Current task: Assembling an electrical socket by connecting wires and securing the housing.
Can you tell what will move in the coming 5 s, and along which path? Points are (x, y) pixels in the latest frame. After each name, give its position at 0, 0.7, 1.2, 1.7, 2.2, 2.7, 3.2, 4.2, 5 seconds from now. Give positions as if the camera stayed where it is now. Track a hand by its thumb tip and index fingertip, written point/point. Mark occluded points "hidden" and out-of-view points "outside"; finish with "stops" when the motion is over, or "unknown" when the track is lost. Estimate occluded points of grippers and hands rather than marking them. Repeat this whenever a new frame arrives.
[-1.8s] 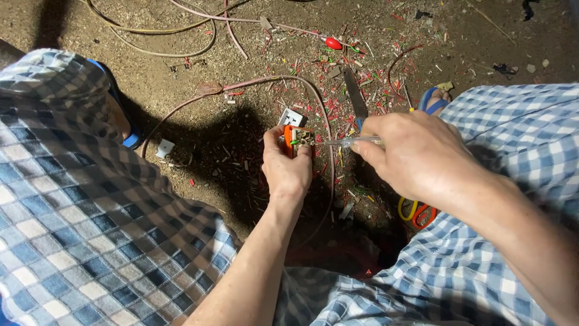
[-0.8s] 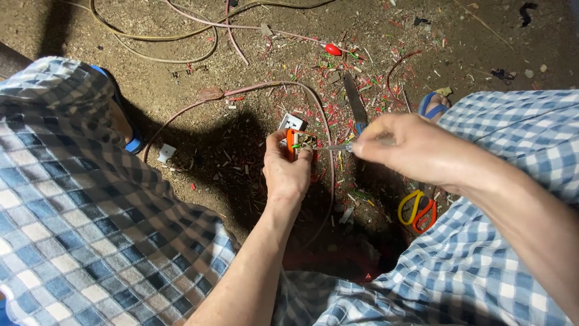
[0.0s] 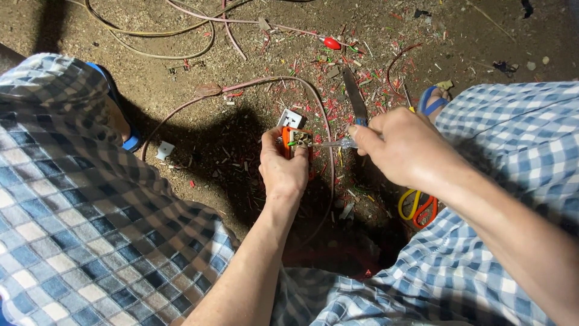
orange socket housing: (296, 141) (293, 143) (293, 142) (294, 141) (291, 132) (315, 139) (318, 147) (315, 141) (315, 142)
clear-handled tester screwdriver: (348, 142) (348, 142) (345, 145) (346, 145) (349, 116) (328, 132) (323, 139) (329, 129) (327, 130)
left hand: (298, 153)/(283, 130) (296, 155)/(279, 132) (297, 154)/(279, 131) (299, 147)/(283, 132) (299, 133)/(281, 121) (321, 141)/(305, 128) (320, 149)/(305, 138) (318, 146)/(300, 132) (319, 149)/(301, 134)
right hand: (355, 129)/(366, 155) (355, 148)/(366, 144) (352, 141)/(370, 155) (354, 142)/(366, 143) (373, 128)/(367, 123) (338, 149)/(332, 138) (343, 152)/(337, 141) (341, 142)/(341, 147) (337, 145)/(340, 149)

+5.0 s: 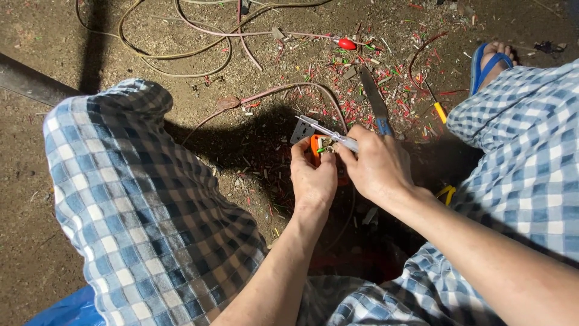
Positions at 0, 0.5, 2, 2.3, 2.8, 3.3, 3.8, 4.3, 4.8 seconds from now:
clear-handled tester screwdriver: (331, 134) (332, 135) (338, 128) (339, 129) (356, 114) (388, 118) (379, 130) (374, 128) (374, 132)
left hand: (326, 153)/(309, 140) (325, 152)/(310, 142) (329, 145)/(317, 131) (330, 146)/(317, 131) (325, 141)/(313, 128) (313, 141)/(304, 126) stops
right hand: (341, 148)/(346, 152) (340, 144)/(342, 151) (347, 136)/(346, 149) (348, 144)/(352, 154) (356, 130)/(353, 129) (397, 133)/(390, 117) (398, 148)/(375, 127) (395, 143)/(371, 123) (395, 143)/(371, 123)

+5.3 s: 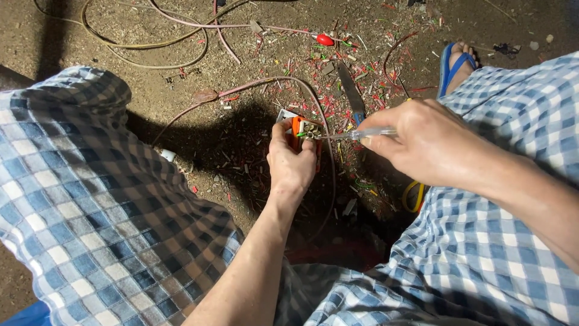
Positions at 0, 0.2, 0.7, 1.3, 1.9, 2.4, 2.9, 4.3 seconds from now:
orange socket housing: (306, 136) (305, 134) (299, 132) (299, 133) (301, 140) (312, 138) (314, 138) (317, 154)
clear-handled tester screwdriver: (358, 134) (359, 139) (356, 146) (352, 149) (362, 115) (340, 93) (344, 101) hidden
left hand: (304, 147)/(292, 122) (302, 147)/(292, 122) (305, 146)/(291, 119) (310, 139)/(289, 120) (306, 132)/(286, 122) (316, 138)/(301, 127) (313, 140)/(303, 127) (306, 151)/(304, 140)
right hand: (373, 141)/(365, 132) (367, 145)/(369, 144) (369, 141)/(354, 161) (364, 145)/(350, 164) (375, 119)/(369, 97) (333, 142)/(321, 129) (335, 141)/(330, 137) (326, 158)/(326, 158)

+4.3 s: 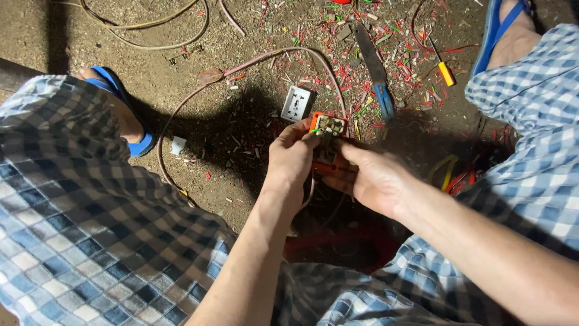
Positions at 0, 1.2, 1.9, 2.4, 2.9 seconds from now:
orange socket housing: (327, 139) (338, 130) (348, 129) (335, 134) (335, 132)
left hand: (315, 136)/(313, 124) outside (134, 256)/(131, 261) unknown
right hand: (336, 144)/(337, 143) (351, 131)/(348, 134) (362, 133)/(358, 130) (341, 133)/(352, 127) (341, 134)/(353, 126)

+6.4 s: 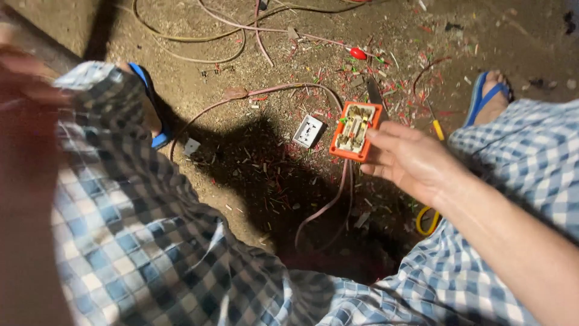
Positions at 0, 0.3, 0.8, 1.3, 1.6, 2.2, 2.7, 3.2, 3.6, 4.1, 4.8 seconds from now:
orange socket housing: (356, 130) (372, 128) (371, 135) (368, 139) (365, 141) (357, 144) (355, 146) (353, 149) (344, 158) stops
left hand: (71, 30)/(62, 23) (299, 119)/(295, 114) (330, 131)/(327, 131) (357, 133)/(347, 127) (353, 136)/(342, 127) (349, 141)/(320, 130) (348, 141)/(323, 132) (352, 140)/(339, 139) (337, 149)/(334, 145) stops
right hand: (371, 136)/(368, 129) (384, 131)/(377, 127) (384, 140)/(374, 133) (377, 141)/(372, 131) (372, 141)/(362, 134) (371, 148)/(359, 143) (367, 150)/(358, 146) (365, 154)/(359, 154) (355, 164)/(345, 157) (345, 163)/(336, 153) (341, 162)/(335, 158)

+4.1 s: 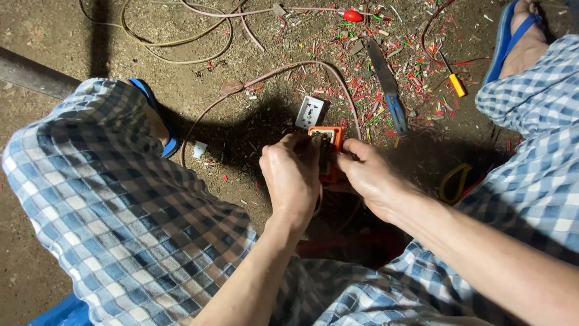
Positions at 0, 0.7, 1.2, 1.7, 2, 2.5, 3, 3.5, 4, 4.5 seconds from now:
left hand: (317, 141)/(312, 144) (316, 143)/(312, 143) (313, 143)/(303, 149) (312, 141)/(300, 144) (314, 143)/(306, 145) (311, 140)/(301, 148) (316, 144)/(304, 149) (313, 147)/(305, 148) (313, 147)/(302, 148) (314, 147)/(308, 152)
right hand: (330, 156)/(323, 147) (326, 156)/(322, 153) (330, 157)/(325, 149) (333, 156)/(331, 145) (333, 157)/(337, 145) (323, 154)/(323, 147) (323, 158)/(323, 148) (330, 161)/(323, 153) (330, 158)/(325, 150) (332, 160)/(333, 146)

